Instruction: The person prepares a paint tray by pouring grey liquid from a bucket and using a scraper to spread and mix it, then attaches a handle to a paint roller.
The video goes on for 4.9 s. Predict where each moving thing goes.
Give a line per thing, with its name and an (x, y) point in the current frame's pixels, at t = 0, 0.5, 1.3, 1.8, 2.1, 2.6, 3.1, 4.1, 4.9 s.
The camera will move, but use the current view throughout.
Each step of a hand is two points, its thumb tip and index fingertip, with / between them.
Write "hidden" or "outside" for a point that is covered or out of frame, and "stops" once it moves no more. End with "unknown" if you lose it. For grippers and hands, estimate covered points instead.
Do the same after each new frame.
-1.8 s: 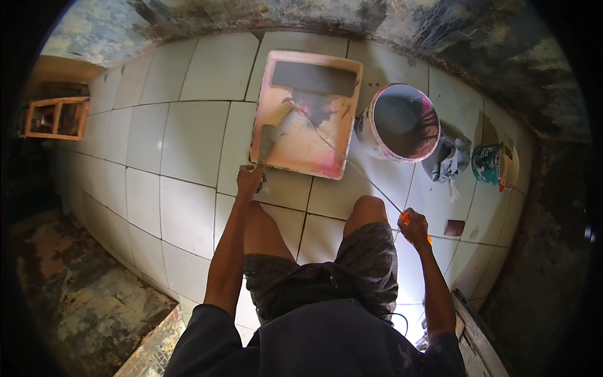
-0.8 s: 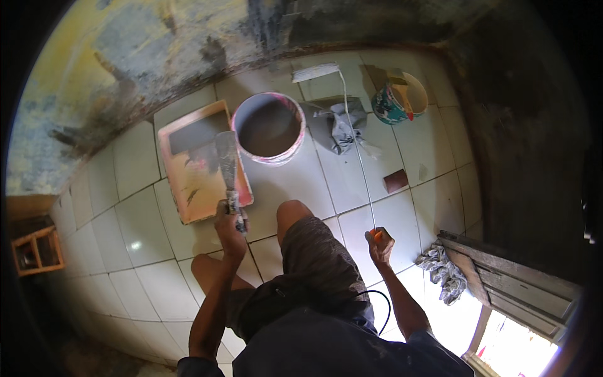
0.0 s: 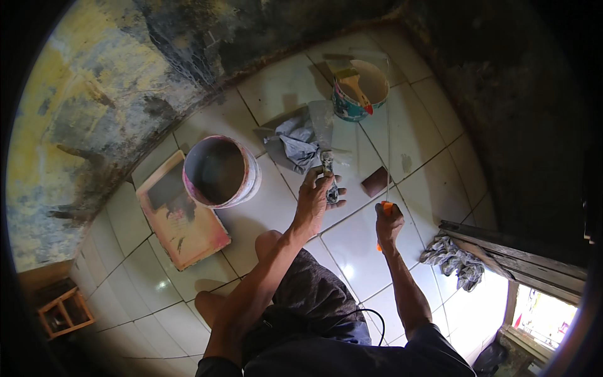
metal scraper: (325, 151) (322, 157) (336, 152) (340, 152) (343, 148) (345, 100) (349, 97) (355, 89) (355, 89)
left hand: (330, 175)/(331, 171) (327, 179)/(327, 176) (339, 175)/(340, 173) (345, 176)/(344, 173) (347, 175)/(343, 168) (261, 254)/(264, 246) (217, 285)/(221, 279) (194, 286)/(196, 285) (152, 227)/(166, 228)
right hand: (380, 206)/(382, 206) (373, 210)/(377, 207) (370, 206)/(374, 200) (359, 198)/(359, 190) (351, 188)/(342, 186) (353, 125)/(346, 128) (359, 119)/(355, 120) (343, 172)/(336, 177) (209, 215)/(216, 205)

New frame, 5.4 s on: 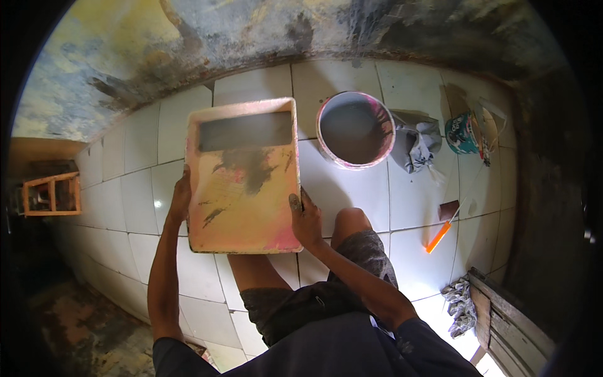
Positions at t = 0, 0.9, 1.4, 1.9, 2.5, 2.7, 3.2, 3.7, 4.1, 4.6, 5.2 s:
pink paint tray: (242, 175) (246, 175) (244, 164) (262, 157) (319, 150) (345, 153) (395, 175) (368, 190) (356, 187) (360, 186) (344, 183)
metal scraper: (479, 134) (479, 134) (479, 134) (479, 134) (479, 134) (479, 134) (479, 134) (479, 134) (477, 124) (478, 126) (384, 142)
left hand: (186, 166)/(201, 170) (164, 124)/(171, 127) (171, 89)/(165, 93) (214, 63)/(213, 87) (415, 55)/(351, 52) (441, 75)/(380, 62) (463, 133)/(432, 96) (405, 114)/(366, 88) (384, 109)/(353, 89) (377, 111)/(370, 89) (376, 105)/(360, 59)
right hand: (293, 196)/(296, 184) (313, 216)/(305, 212) (320, 211)/(306, 213) (322, 205)/(306, 206) (317, 222)/(318, 200) (316, 229)/(324, 201) (338, 239)/(324, 225) (371, 186)/(388, 179) (479, 142)/(483, 139) (479, 142)/(480, 141) (403, 173)/(405, 151)

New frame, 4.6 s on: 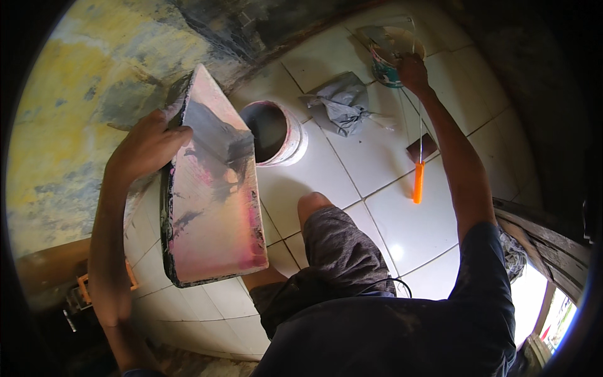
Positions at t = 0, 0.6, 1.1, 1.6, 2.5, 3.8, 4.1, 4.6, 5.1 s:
pink paint tray: (213, 181) (208, 184) (199, 182) (197, 183) (202, 189) (193, 189) (195, 187) (193, 192) (196, 194)
metal scraper: (392, 51) (253, 135) (247, 134) (249, 135) (248, 143) (250, 122) (242, 105) (261, 135) (245, 145)
left hand: (177, 140)/(176, 129) (168, 141)/(171, 116) (159, 149)/(167, 115) (164, 145)/(164, 141) (179, 137)/(178, 137) (175, 131)/(173, 130) (176, 133)/(173, 129) (175, 132)/(173, 127) (179, 134)/(175, 134)
right hand: (400, 64)/(403, 63) (284, 148)/(269, 131) (266, 137)/(253, 127) (270, 140)/(258, 129) (264, 129)/(263, 125) (271, 122)/(261, 114) (269, 112)/(260, 103) (283, 131)/(274, 125) (265, 141)/(259, 137)

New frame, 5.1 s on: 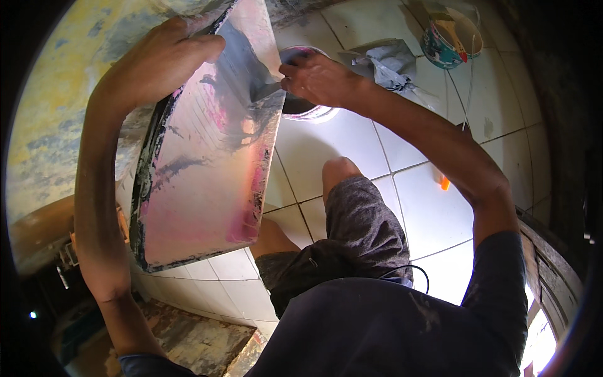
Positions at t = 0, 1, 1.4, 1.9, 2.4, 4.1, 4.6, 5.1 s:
pink paint tray: (209, 139) (215, 124) (210, 121) (206, 120) (203, 119) (200, 139) (201, 141) (197, 146)
metal scraper: (273, 90) (272, 87) (293, 66) (230, 52) (212, 54) (313, 76) stops
left hand: (197, 55)/(192, 53) (190, 65)/(186, 61) (172, 79)/(179, 60) (157, 85)/(171, 55) (151, 91)/(166, 58) (187, 59)/(185, 48) (191, 63)/(184, 60) (178, 64)/(177, 63)
right hand: (303, 86)/(295, 81) (302, 82)/(292, 80) (325, 62)/(311, 57) (272, 69)/(254, 57) (251, 74)/(231, 58) (340, 60)/(322, 62) (340, 60)/(328, 61) (342, 61)/(329, 63)

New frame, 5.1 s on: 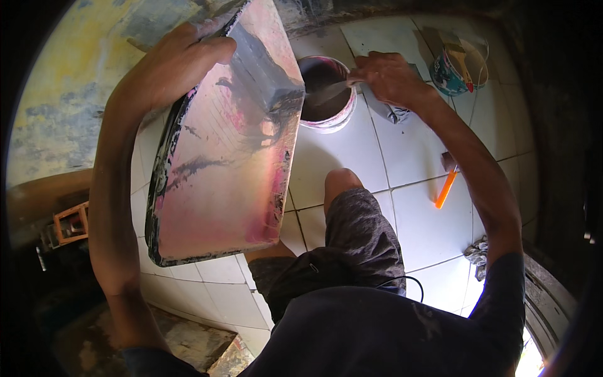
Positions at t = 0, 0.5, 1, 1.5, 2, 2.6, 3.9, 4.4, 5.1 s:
pink paint tray: (229, 139) (206, 145) (193, 166) (208, 152) (218, 132) stops
metal scraper: (339, 88) (342, 88) (357, 61) (330, 78) (328, 99) (335, 98) (340, 83) (339, 83) (310, 84)
left hand: (226, 51)/(216, 50) (174, 76)/(182, 73) (145, 147)/(152, 126) (178, 171)/(181, 162) (193, 148)/(193, 145) (233, 254)/(228, 267) (233, 253)/(225, 265) (231, 249)/(223, 261) (248, 248)/(234, 257)
right hand: (366, 78)/(353, 77) (371, 81)/(353, 78) (373, 57)/(360, 48) (340, 80)/(337, 69) (326, 102)/(332, 98) (332, 102)/(338, 96) (331, 84)/(342, 81) (337, 90)/(344, 83) (313, 88)/(315, 81)

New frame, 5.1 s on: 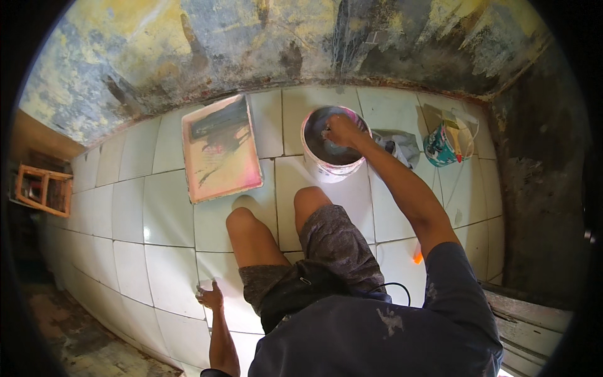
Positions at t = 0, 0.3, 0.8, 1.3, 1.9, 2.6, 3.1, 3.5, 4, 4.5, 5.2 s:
metal scraper: (327, 132) (344, 135) (350, 135) (334, 130) (333, 129) (349, 137) (339, 127) (331, 139) (332, 144) (334, 146) (331, 138)
left hand: (214, 280)/(196, 286) (223, 283)/(205, 290) (228, 285)/(209, 295) (215, 210)/(213, 213) (211, 199)/(202, 199) (230, 256)/(215, 252) (228, 257)/(209, 260) (230, 262)/(208, 270) stops
right hand: (329, 136)/(332, 131) (345, 139)/(350, 133) (348, 135)/(350, 129) (331, 129)/(338, 124) (336, 129)/(341, 125) (348, 138)/(354, 134) (347, 131)/(350, 130) (332, 141)/(336, 139) (333, 145)/(337, 142) (335, 149)/(340, 145) (331, 140)/(335, 135)

